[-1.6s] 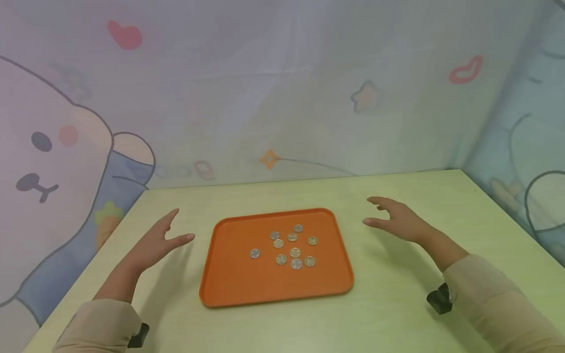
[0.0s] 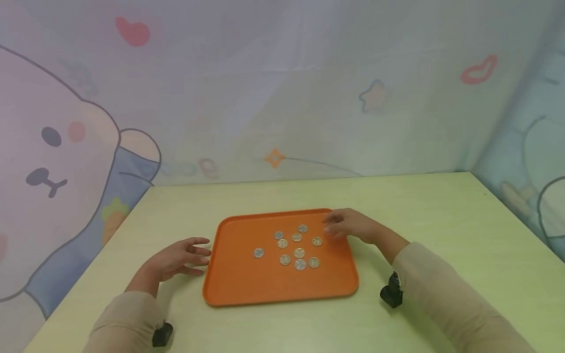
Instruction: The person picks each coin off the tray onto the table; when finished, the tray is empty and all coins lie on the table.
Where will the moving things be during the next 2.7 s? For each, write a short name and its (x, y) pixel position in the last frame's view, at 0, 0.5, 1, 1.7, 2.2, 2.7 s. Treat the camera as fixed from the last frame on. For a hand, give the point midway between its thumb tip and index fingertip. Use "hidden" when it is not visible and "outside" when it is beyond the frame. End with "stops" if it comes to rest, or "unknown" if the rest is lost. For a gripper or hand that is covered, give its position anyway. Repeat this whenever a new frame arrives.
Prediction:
right hand: (319, 222) (316, 227) (312, 233) (311, 237) (314, 236) (316, 232)

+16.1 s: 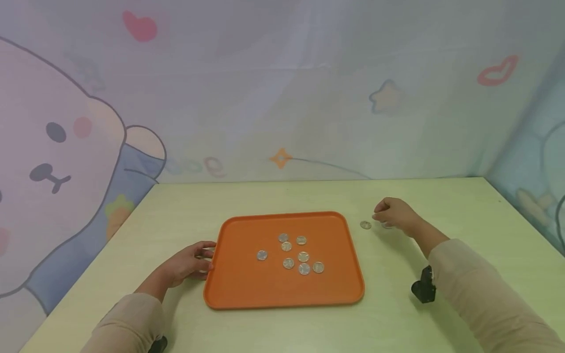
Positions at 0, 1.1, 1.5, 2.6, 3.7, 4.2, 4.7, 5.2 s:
gold coin: (319, 267) (319, 267) (319, 267) (318, 268) (319, 268) (323, 265) (336, 255) (357, 239)
right hand: (367, 212) (324, 233) (316, 245) (313, 259) (313, 260) (317, 257) (331, 248) (350, 234)

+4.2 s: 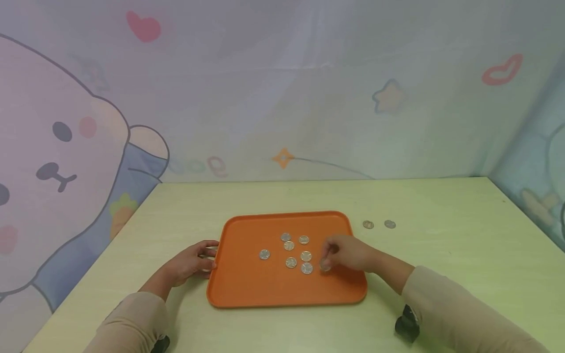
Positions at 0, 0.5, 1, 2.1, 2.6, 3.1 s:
gold coin: (326, 265) (338, 255) (359, 238) (414, 232) (420, 226) (417, 224)
right hand: (320, 256) (333, 247) (353, 234) (406, 226) (410, 221) (407, 218)

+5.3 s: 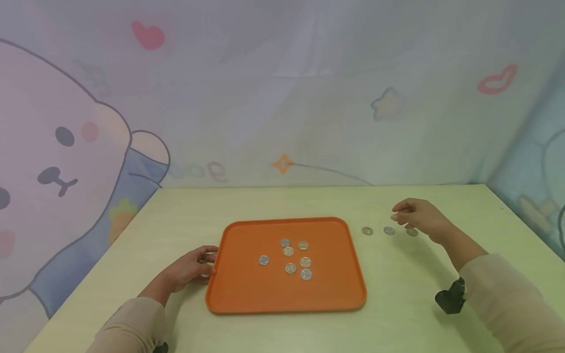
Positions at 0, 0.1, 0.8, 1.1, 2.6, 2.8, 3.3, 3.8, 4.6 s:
gold coin: (303, 245) (303, 245) (303, 245) (303, 245) (303, 245) (303, 245) (303, 246) (304, 245) (309, 233)
right hand: (385, 211) (380, 210) (348, 215) (332, 220) (300, 239) (301, 240) (301, 240) (302, 238) (307, 228)

